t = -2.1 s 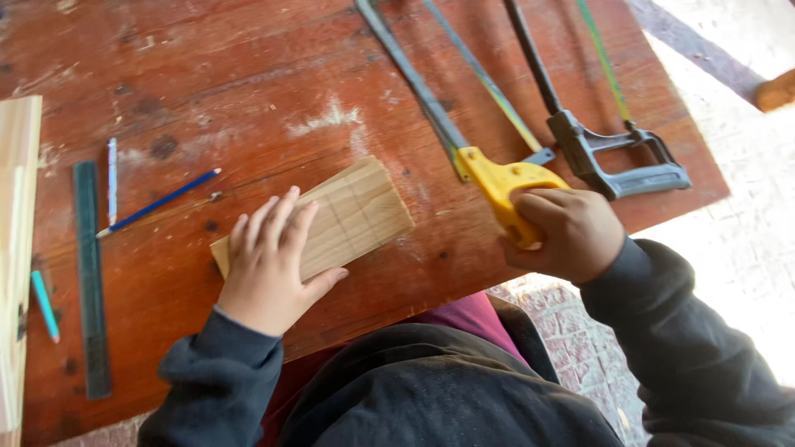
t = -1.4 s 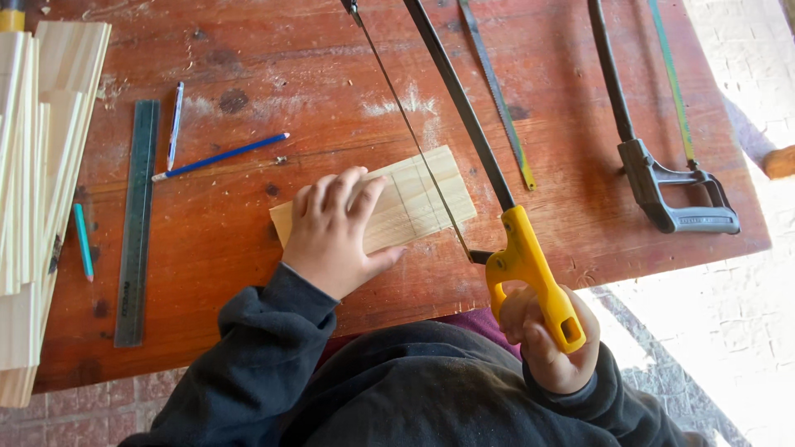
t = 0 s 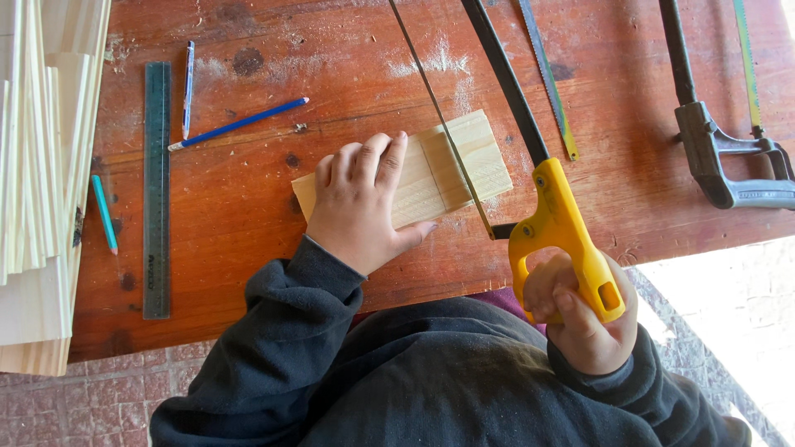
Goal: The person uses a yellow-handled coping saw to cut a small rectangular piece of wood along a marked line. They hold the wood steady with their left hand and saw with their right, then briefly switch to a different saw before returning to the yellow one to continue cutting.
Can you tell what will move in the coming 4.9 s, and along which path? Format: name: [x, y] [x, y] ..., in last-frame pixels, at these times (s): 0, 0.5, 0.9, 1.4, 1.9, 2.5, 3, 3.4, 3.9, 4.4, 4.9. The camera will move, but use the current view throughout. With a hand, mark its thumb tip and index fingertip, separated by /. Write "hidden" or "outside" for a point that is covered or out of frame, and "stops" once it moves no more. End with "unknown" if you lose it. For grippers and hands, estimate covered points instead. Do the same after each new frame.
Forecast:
yellow-handled hacksaw: [549, 178] [542, 178] [545, 178] [543, 178] [545, 173] [523, 130] [521, 131] [516, 132] [514, 148] [516, 140] [531, 149]
right hand: [561, 293]/[559, 299] [550, 292]/[547, 300] [550, 289]/[546, 297] [550, 288]/[541, 299] [556, 282]/[546, 289] [539, 240]/[528, 242] [527, 242]/[526, 219] [522, 277]/[515, 260] [517, 275]/[517, 270] [525, 273]/[521, 266] [539, 278]/[536, 277]

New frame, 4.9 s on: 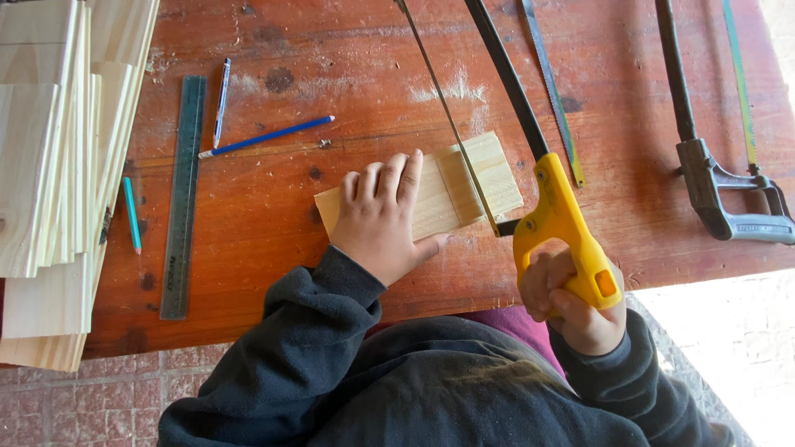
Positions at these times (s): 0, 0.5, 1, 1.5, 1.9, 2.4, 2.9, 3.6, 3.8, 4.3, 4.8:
yellow-handled hacksaw: [550, 173] [557, 184] [549, 181] [539, 136] [516, 113] [527, 143] [554, 168] [576, 123] [588, 102] stops
loose hacksaw blade: [551, 89] [551, 89] [551, 89] [551, 89] [551, 89] [551, 89] [551, 89] [551, 89] [551, 89] [558, 87] [532, 152]
left hand: [446, 238]/[415, 151] [453, 237]/[417, 150] [454, 239]/[417, 151] [444, 243]/[418, 152] [458, 238]/[414, 152] [450, 232]/[412, 150] [446, 244]/[420, 155] [460, 247]/[440, 156] [455, 253]/[450, 157] [458, 252]/[445, 162] [461, 249]/[443, 163]
right hand: [555, 293]/[551, 292] [568, 310]/[564, 303] [555, 298]/[546, 296] [552, 252]/[553, 254] [527, 228]/[521, 227] [534, 258]/[534, 260] [548, 291]/[547, 290] [598, 184]/[624, 183] [588, 172]/[630, 168] [553, 169]/[572, 157] [542, 252]/[552, 237]

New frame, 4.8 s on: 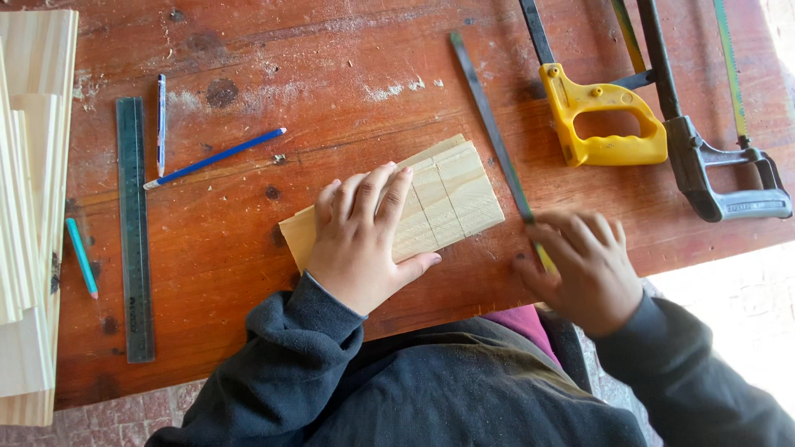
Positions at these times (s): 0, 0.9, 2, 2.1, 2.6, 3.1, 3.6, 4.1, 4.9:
loose hacksaw blade: [501, 151] [569, 175] [431, 159] [429, 154] [420, 152] [422, 154] [408, 135] [408, 140] [411, 143]
left hand: [436, 258]/[406, 171] [431, 252]/[398, 172] [443, 245]/[390, 158] [443, 246]/[391, 158] [443, 246]/[391, 158] [439, 248]/[391, 158] [442, 242]/[387, 157] [444, 244]/[388, 158] [435, 240]/[388, 157]
right hand: [522, 252]/[532, 235] [620, 258]/[619, 266] [493, 260]/[477, 215] [494, 254]/[475, 209] [491, 245]/[467, 198] [489, 243]/[464, 192] [476, 229]/[449, 172] [480, 229]/[449, 174] [475, 222]/[448, 169]

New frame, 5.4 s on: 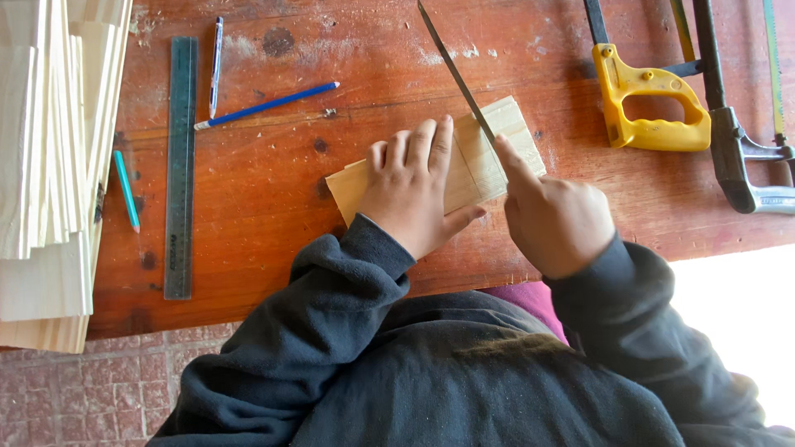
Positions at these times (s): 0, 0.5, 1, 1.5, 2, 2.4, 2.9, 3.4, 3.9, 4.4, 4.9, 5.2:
loose hacksaw blade: [466, 93] [474, 104] [490, 127] [504, 125] [499, 122] [496, 119] [494, 112] [497, 111] [493, 117] [494, 126] [491, 121] [491, 116]
left hand: [490, 209]/[444, 116] [491, 212]/[446, 120] [487, 211]/[446, 118] [487, 209]/[447, 117] [496, 206]/[449, 117] [492, 208]/[447, 116] [480, 211]/[450, 117] [472, 213]/[449, 119] [479, 213]/[448, 119] [480, 216]/[453, 122] [482, 217]/[450, 121] [487, 215]/[451, 122]
right hand: [519, 189]/[499, 139] [523, 206]/[508, 154] [530, 228]/[521, 173] [532, 225]/[530, 187] [520, 214]/[520, 177] [518, 207]/[516, 169] [517, 200]/[514, 163] [516, 197]/[514, 161] [518, 202]/[512, 167] [522, 218]/[517, 181] [519, 209]/[513, 173] [521, 208]/[513, 173]

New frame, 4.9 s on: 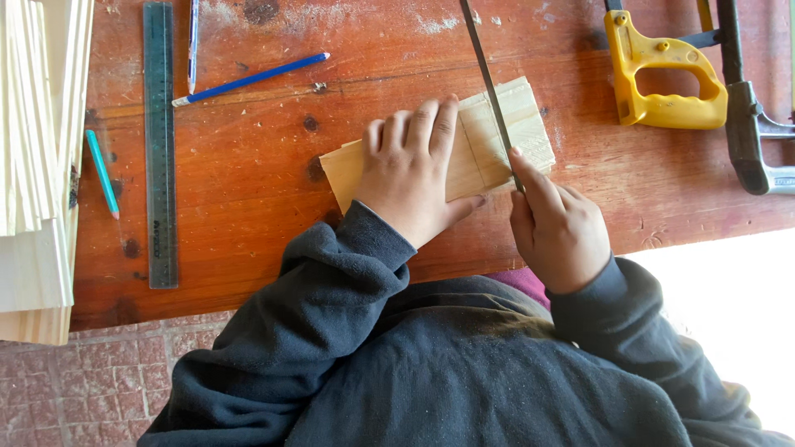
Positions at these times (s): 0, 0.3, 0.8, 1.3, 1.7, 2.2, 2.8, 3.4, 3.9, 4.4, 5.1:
yellow-handled hacksaw: [621, 30] [621, 30] [621, 30] [621, 30] [621, 30] [621, 30] [621, 30] [621, 30] [621, 30] [621, 30] [653, 5]
loose hacksaw blade: [493, 97] [494, 92] [499, 114] [490, 94] [491, 91] [532, 89] [613, 53] [557, 60] [573, 64] [568, 70] [568, 70]
small stack of marked wooden pieces: [439, 148] [439, 146] [439, 150] [438, 150] [439, 148] [442, 153] [447, 160] [445, 157] [437, 150] [419, 155] [419, 163]
left hand: [482, 200]/[449, 98] [488, 199]/[450, 98] [487, 196]/[448, 99] [491, 202]/[450, 99] [488, 204]/[452, 100] [483, 209]/[459, 100] [501, 164]/[484, 101] [477, 227]/[478, 106] [452, 207]/[478, 95] [446, 213]/[447, 99] [454, 214]/[426, 108]
right hand: [522, 193]/[516, 154] [523, 191]/[516, 154] [529, 216]/[521, 180] [525, 205]/[518, 169] [524, 205]/[518, 170] [546, 193]/[554, 145] [608, 162]/[630, 117] [576, 159]/[588, 126] [581, 168]/[588, 146] [622, 150]/[679, 75] [643, 109]/[678, 113]

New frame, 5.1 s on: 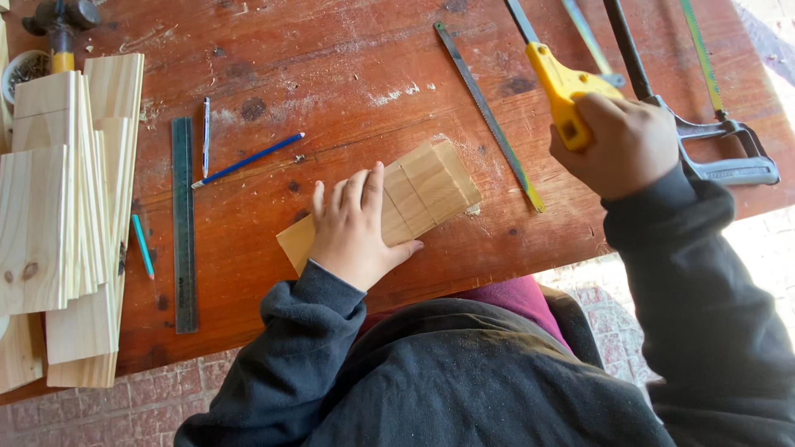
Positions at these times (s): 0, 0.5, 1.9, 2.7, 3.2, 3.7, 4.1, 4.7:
yellow-handled hacksaw: [545, 61] [504, 186] [501, 203] [501, 207] [483, 202] [489, 192] [486, 182] [498, 193]
left hand: [420, 247]/[377, 166] [425, 245]/[386, 162] [427, 241]/[385, 160] [428, 240]/[384, 160] [432, 234]/[380, 157] [429, 238]/[383, 160] stops
right hand: [561, 139]/[586, 138] [532, 278]/[530, 266] [522, 308]/[515, 283] [519, 310]/[513, 289] [500, 295]/[505, 299] [505, 281]/[507, 292] [516, 270]/[512, 247] [516, 300]/[514, 279]

